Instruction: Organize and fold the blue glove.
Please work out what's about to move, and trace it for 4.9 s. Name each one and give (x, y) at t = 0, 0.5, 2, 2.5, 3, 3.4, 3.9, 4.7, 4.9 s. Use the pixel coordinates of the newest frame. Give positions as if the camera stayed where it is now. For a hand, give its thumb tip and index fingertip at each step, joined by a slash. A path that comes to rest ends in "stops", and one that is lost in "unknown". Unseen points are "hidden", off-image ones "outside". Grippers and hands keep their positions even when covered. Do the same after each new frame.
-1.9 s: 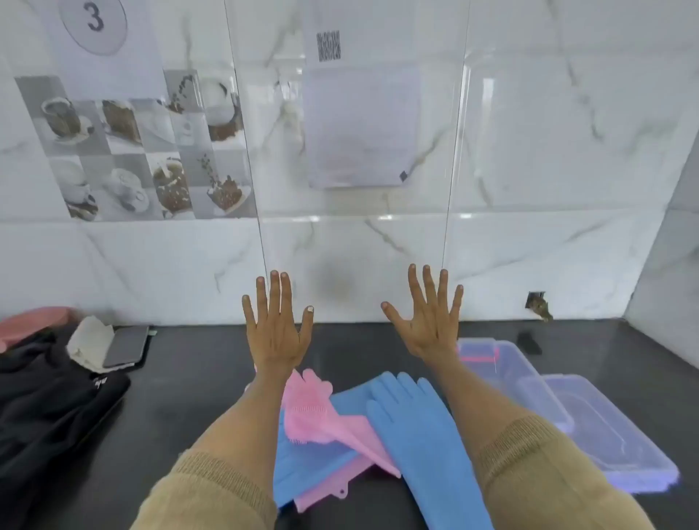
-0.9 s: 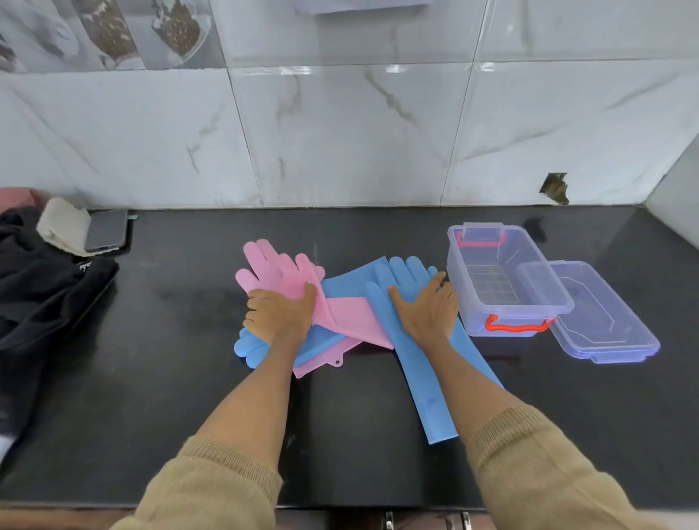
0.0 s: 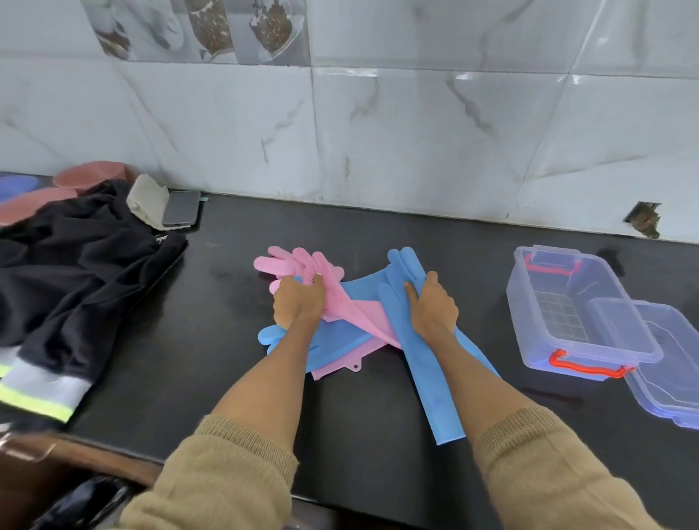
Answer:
blue silicone glove: (428, 344) (312, 326) (394, 366) (407, 368) (345, 368) (339, 364) (341, 357) (334, 345) (334, 345)
pink silicone glove: (330, 295) (217, 310) (200, 309) stops
left hand: (317, 275)/(297, 285) (192, 288)/(167, 291) (395, 364)/(385, 333) (395, 293)/(413, 305) (332, 333)/(335, 332) (310, 333)/(311, 344) (298, 330)/(305, 333) (223, 312)/(217, 306) (198, 312)/(185, 298)
right hand: (411, 282)/(425, 289) (288, 276)/(304, 280) (403, 337)/(409, 326) (379, 316)/(361, 312) (349, 338)/(346, 319) (365, 325)/(373, 299) (374, 328)/(373, 326) (286, 289)/(289, 277) (253, 286)/(254, 273)

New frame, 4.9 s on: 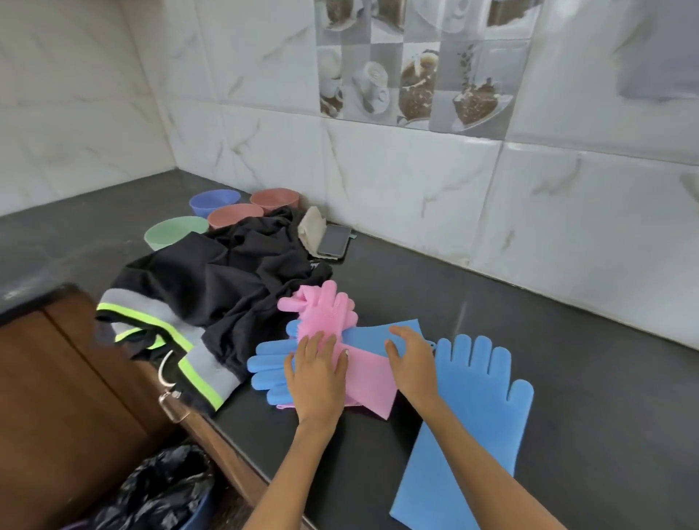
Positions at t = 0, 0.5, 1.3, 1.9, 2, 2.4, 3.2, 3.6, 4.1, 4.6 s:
blue silicone glove: (470, 437) (470, 437) (470, 437) (470, 437) (470, 437) (470, 437) (470, 437) (478, 451) (524, 449) (544, 464)
blue silicone glove: (349, 345) (353, 338) (463, 327) outside outside outside outside stops
pink silicone glove: (341, 348) (340, 349) (365, 397) (356, 387) stops
left hand: (338, 350)/(328, 331) (349, 342)/(346, 321) (344, 346)/(323, 313) (579, 467)/(599, 465) (577, 475)/(588, 460) (590, 459)/(596, 445) (537, 381)/(526, 374) (439, 378)/(426, 386) (472, 373)/(468, 382) (470, 400)/(458, 407)
right hand: (390, 340)/(392, 325) (365, 327)/(369, 327) (458, 282)/(454, 282) (556, 505)/(549, 490) outside/(540, 521) (647, 498)/(653, 526) (649, 458)/(643, 463) (524, 412)/(523, 431) (569, 416)/(565, 433) (561, 444)/(560, 458)

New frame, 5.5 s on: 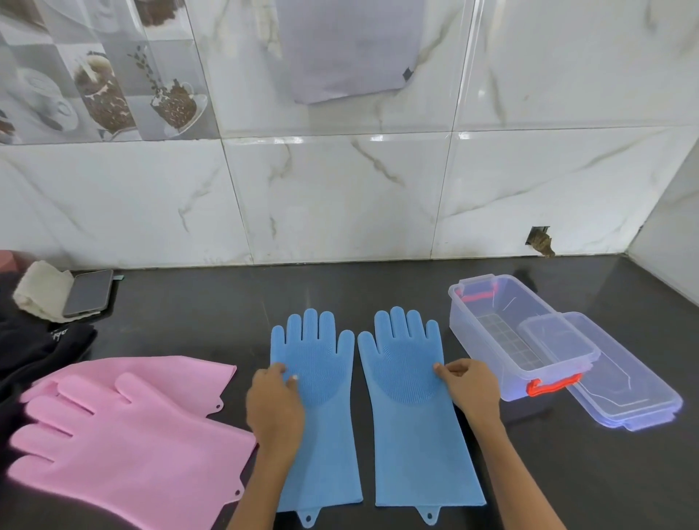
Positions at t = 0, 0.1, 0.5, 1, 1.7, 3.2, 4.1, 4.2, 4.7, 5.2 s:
blue silicone glove: (319, 410) (312, 418) (312, 418) (312, 418) (312, 418) (320, 423) (355, 444) stops
blue silicone glove: (415, 410) (414, 409) (415, 408) (387, 367) (316, 415) (323, 412) (354, 438) stops
left hand: (290, 372)/(288, 371) (342, 371)/(338, 384) (383, 378)/(368, 376) (346, 332)/(351, 307) (296, 363)/(297, 377) (285, 402)/(280, 409) (298, 466)/(320, 434) (276, 502)/(310, 455) (265, 501)/(304, 457) (282, 475)/(312, 454)
right hand: (438, 362)/(441, 370) (438, 362)/(441, 374) (431, 369)/(437, 372) (398, 322)/(398, 312) (353, 383)/(366, 390) (354, 385)/(370, 402) (409, 452)/(382, 432) (408, 458)/(380, 434) (429, 470)/(389, 442) (421, 449)/(397, 442)

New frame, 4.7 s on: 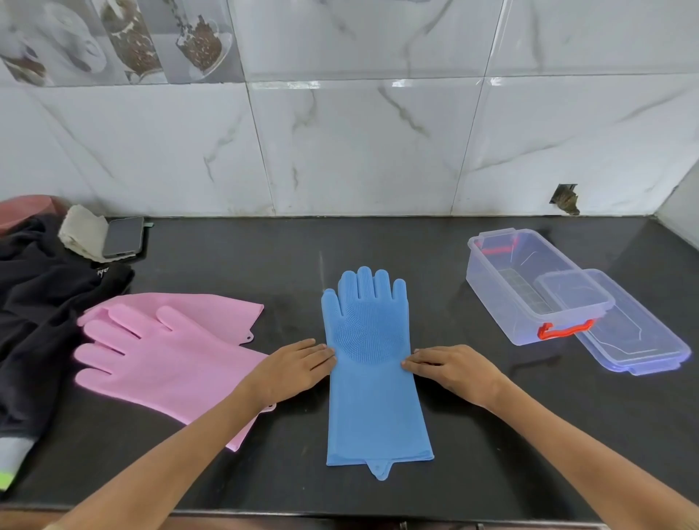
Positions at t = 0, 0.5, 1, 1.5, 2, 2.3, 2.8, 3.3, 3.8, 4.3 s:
blue silicone glove: (371, 374) (371, 374) (374, 375) (372, 363) (366, 309) (366, 309) (364, 307) (363, 306) (354, 330) (366, 327)
blue silicone glove: (371, 368) (371, 368) (375, 370) (372, 358) (366, 305) (366, 305) (364, 304) (363, 303) (353, 327) (364, 323)
left hand: (292, 417)/(327, 383) (307, 397)/(334, 381) (320, 379)/(341, 374) (324, 378)/(338, 359) (332, 312)/(326, 330) (325, 313)/(330, 333) (342, 304)/(327, 312) (341, 300)/(330, 315) (332, 312)/(336, 318) (340, 308)/(337, 308)
right hand: (439, 400)/(404, 374) (432, 383)/(411, 375) (431, 381)/(414, 378) (408, 356)/(405, 351) (403, 316)/(413, 327) (403, 311)/(411, 329) (393, 301)/(409, 325) (383, 296)/(393, 311) (379, 308)/(381, 304) (390, 300)/(384, 292)

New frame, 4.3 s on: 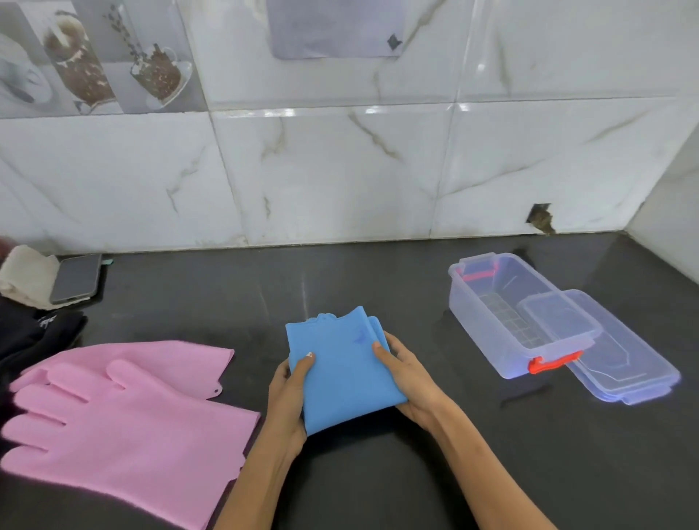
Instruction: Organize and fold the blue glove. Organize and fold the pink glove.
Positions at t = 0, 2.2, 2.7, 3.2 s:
blue silicone glove: (345, 374) (504, 301) (494, 300) (503, 334)
blue silicone glove: (343, 369) (506, 292) (495, 292) (502, 327)
clear plastic box with red handles: (521, 315) (486, 322) (489, 322) (492, 325)
left hand: (315, 353)/(313, 351) (476, 288)/(473, 276) (464, 280)/(460, 291) (381, 293)/(373, 249)
right hand: (370, 340)/(363, 330) (488, 308)/(503, 264) (479, 319)/(499, 279) (389, 284)/(398, 248)

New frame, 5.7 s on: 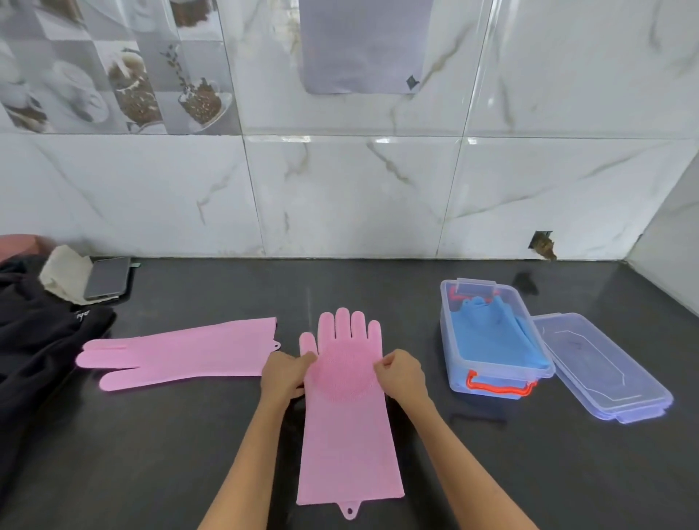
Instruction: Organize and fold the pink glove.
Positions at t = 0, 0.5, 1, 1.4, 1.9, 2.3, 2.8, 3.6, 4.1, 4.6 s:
pink silicone glove: (347, 410) (384, 397) (426, 397) stops
pink silicone glove: (183, 353) (183, 353) (183, 353) (183, 353) (184, 358) (284, 361) (317, 377) (317, 365) (315, 402) (322, 401)
clear plastic box with red handles: (494, 340) (494, 340) (525, 335) (514, 337) stops
left hand: (313, 358)/(305, 369) (342, 379)/(339, 374) (373, 370)/(370, 366) (233, 380)/(237, 382) (184, 396)/(197, 405) (251, 367)/(254, 370) (293, 393)/(309, 333) (278, 366)/(276, 373) (273, 401)/(276, 406) (327, 382)/(327, 381)
right hand: (380, 362)/(384, 373) (411, 358)/(411, 372) (458, 352)/(456, 356) (323, 337)/(325, 338) (214, 354)/(219, 369) (337, 358)/(340, 362) (355, 373)/(362, 376) (350, 355)/(352, 355) (354, 395)/(365, 404) (439, 364)/(435, 365)

